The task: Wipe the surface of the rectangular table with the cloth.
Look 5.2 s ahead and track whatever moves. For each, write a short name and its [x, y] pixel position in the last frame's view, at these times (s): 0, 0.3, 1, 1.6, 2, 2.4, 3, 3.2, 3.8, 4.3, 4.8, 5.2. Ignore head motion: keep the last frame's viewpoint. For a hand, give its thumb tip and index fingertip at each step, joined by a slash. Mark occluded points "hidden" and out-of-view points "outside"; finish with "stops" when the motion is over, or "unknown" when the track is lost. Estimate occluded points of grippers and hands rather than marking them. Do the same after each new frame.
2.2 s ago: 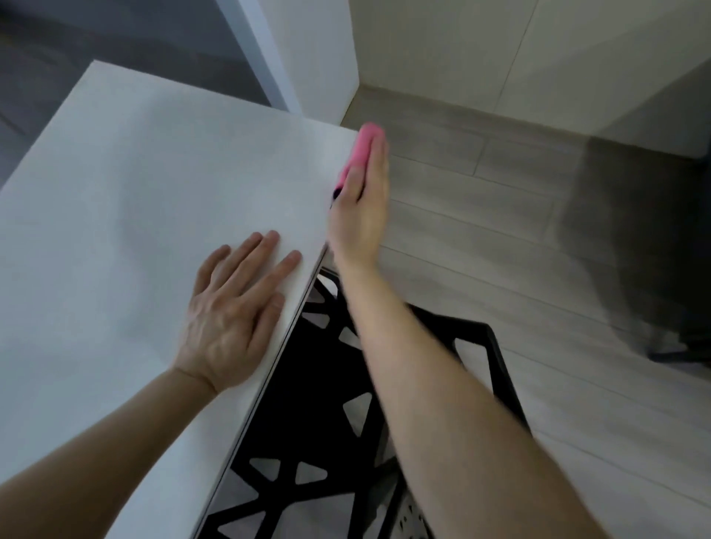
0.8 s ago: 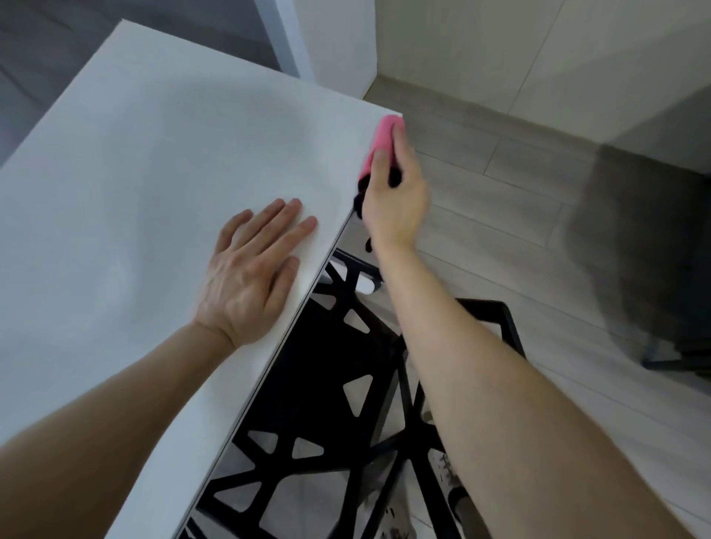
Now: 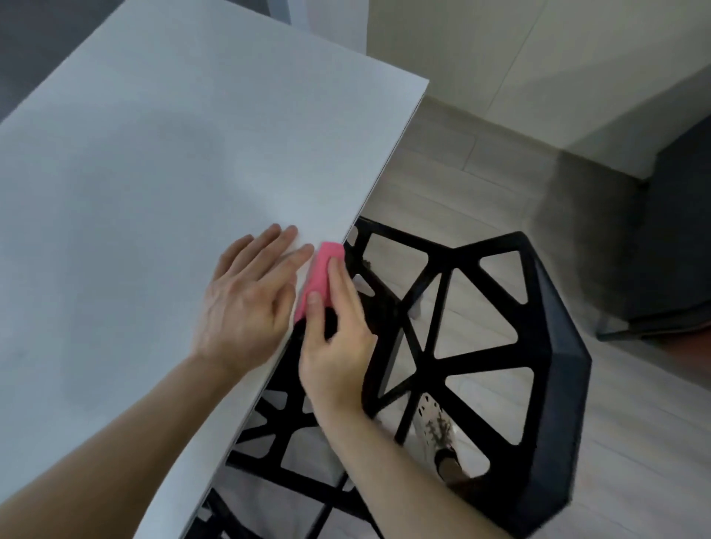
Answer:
pink cloth with black trim: [320, 283] [382, 162] [264, 389] [242, 412] outside outside outside [247, 398] outside outside outside outside
left hand: [286, 269]/[307, 241] [286, 267]/[306, 242] [256, 270]/[277, 251] [123, 537]/[137, 470] [122, 530]/[136, 467] [120, 527]/[138, 467] [119, 529]/[138, 469] [119, 527]/[138, 468] outside outside outside outside
right hand: [312, 288]/[330, 252] [383, 168]/[396, 145] [264, 387]/[283, 343] [235, 415]/[258, 369] outside/[178, 516] outside/[202, 491] outside/[195, 496] [240, 419]/[269, 372] outside outside outside outside

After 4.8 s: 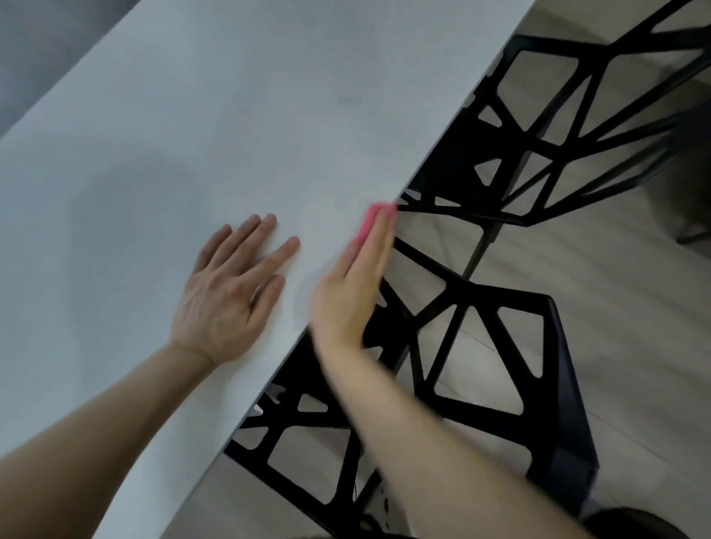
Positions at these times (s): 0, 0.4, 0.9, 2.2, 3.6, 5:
pink cloth with black trim: [369, 224] [395, 189] [384, 214] [215, 451] [273, 371] outside
left hand: [275, 269]/[290, 233] [277, 271]/[293, 233] [280, 270]/[295, 231] [270, 271]/[292, 247] [181, 435]/[214, 393] outside/[91, 519]
right hand: [365, 239]/[390, 208] [397, 194]/[420, 163] [382, 226]/[403, 196] [207, 467]/[234, 425] [264, 389]/[296, 350] outside

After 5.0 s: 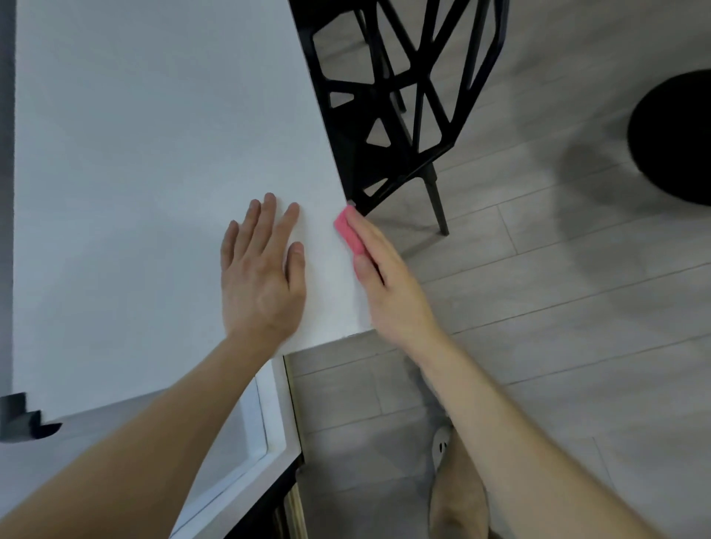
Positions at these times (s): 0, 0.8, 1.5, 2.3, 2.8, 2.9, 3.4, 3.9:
pink cloth with black trim: [351, 235] [418, 375] [274, 287] outside outside outside outside outside
left hand: [289, 242]/[286, 202] [291, 240]/[289, 201] [261, 295]/[240, 275] outside outside outside outside outside
right hand: [353, 248]/[344, 209] [417, 375]/[395, 329] [273, 315]/[258, 221] [12, 109]/[19, 79] outside outside outside outside

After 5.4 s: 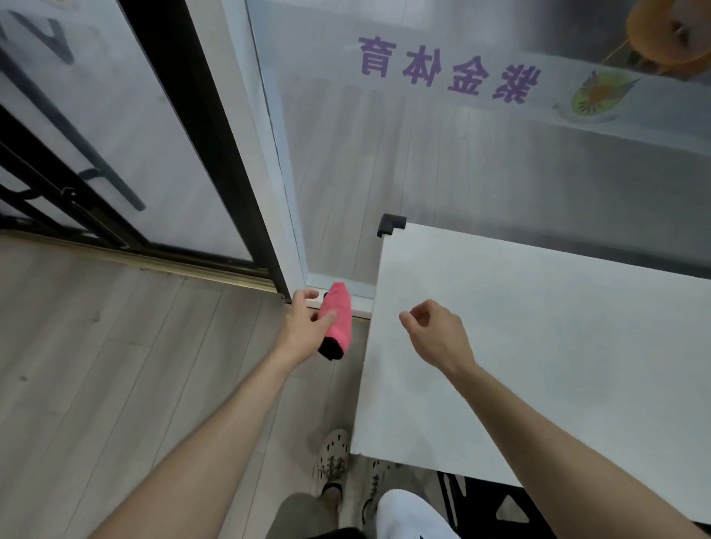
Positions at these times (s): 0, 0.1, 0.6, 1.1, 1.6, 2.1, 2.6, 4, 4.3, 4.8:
pink cloth with black trim: [336, 319] [333, 320] [370, 294] [377, 262] [378, 278] [377, 265] [382, 247] [373, 289] [369, 315] [366, 348]
left hand: [334, 312]/[321, 297] [335, 314]/[317, 297] [374, 292]/[367, 292] [374, 264]/[377, 251] [379, 283]/[382, 263] [376, 264]/[377, 248] [377, 249]/[381, 236] [376, 289]/[377, 269] [372, 315]/[373, 293] [371, 347]/[372, 323]
right hand: [406, 311]/[412, 316] [405, 310]/[415, 305] [399, 277]/[406, 252] [400, 278]/[408, 252] [401, 278]/[408, 252] [401, 278]/[408, 252] [400, 279]/[407, 252] [399, 276]/[406, 251] [399, 275]/[403, 257] [391, 371]/[405, 338]

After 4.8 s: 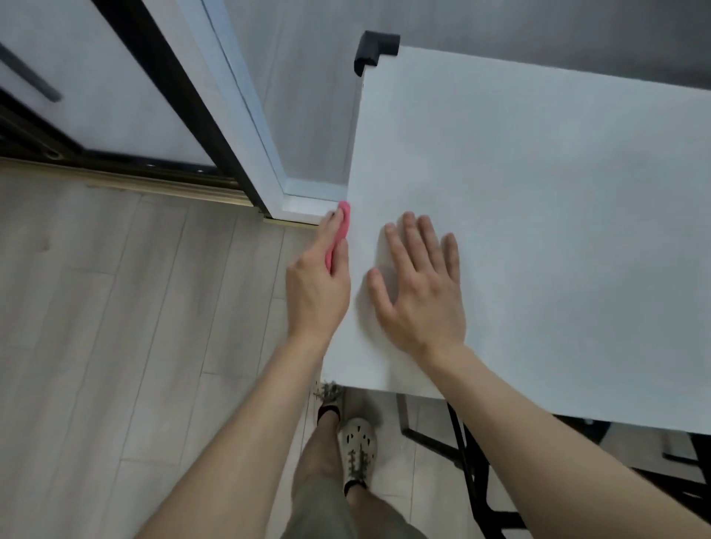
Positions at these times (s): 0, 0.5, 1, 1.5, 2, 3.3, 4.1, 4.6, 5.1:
pink cloth with black trim: [338, 235] [332, 267] [335, 250] [324, 311] [317, 374] [338, 203] [320, 149] [394, 150] [456, 145]
left hand: [345, 233]/[346, 196] [341, 264]/[342, 228] [342, 247]/[343, 213] [334, 310]/[336, 271] [329, 372]/[327, 329] [344, 199]/[347, 169] [318, 170]/[334, 108] [387, 157]/[402, 87] [445, 139]/[444, 101]
right hand: [379, 269]/[399, 221] [380, 269]/[391, 221] [380, 269]/[392, 220] [379, 268]/[393, 220] [377, 269]/[392, 220] [395, 196]/[403, 171] [394, 204]/[402, 178] [389, 157]/[392, 110] [461, 136]/[455, 143]

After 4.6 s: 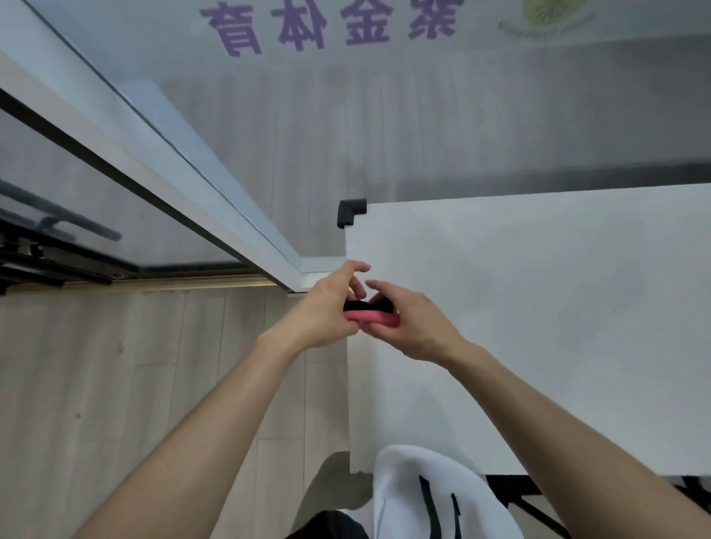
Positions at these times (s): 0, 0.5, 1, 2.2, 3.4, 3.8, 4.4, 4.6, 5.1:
pink cloth with black trim: [371, 315] [412, 303] [426, 187] [404, 200] [459, 200] [395, 201] [437, 201] [535, 194] [622, 189]
left hand: [368, 321]/[370, 271] [404, 302]/[399, 274] [379, 304]/[394, 236] [385, 301]/[393, 237] [385, 303]/[400, 231] [387, 303]/[398, 234] [383, 305]/[399, 232] [381, 303]/[399, 233] [468, 274]/[514, 227]
right hand: [368, 324]/[366, 284] [414, 299]/[413, 297] [436, 199]/[419, 187] [395, 216]/[396, 213] [456, 207]/[451, 206] [384, 216]/[378, 212] [435, 209]/[425, 200] [521, 204]/[521, 206] [617, 196]/[614, 199]

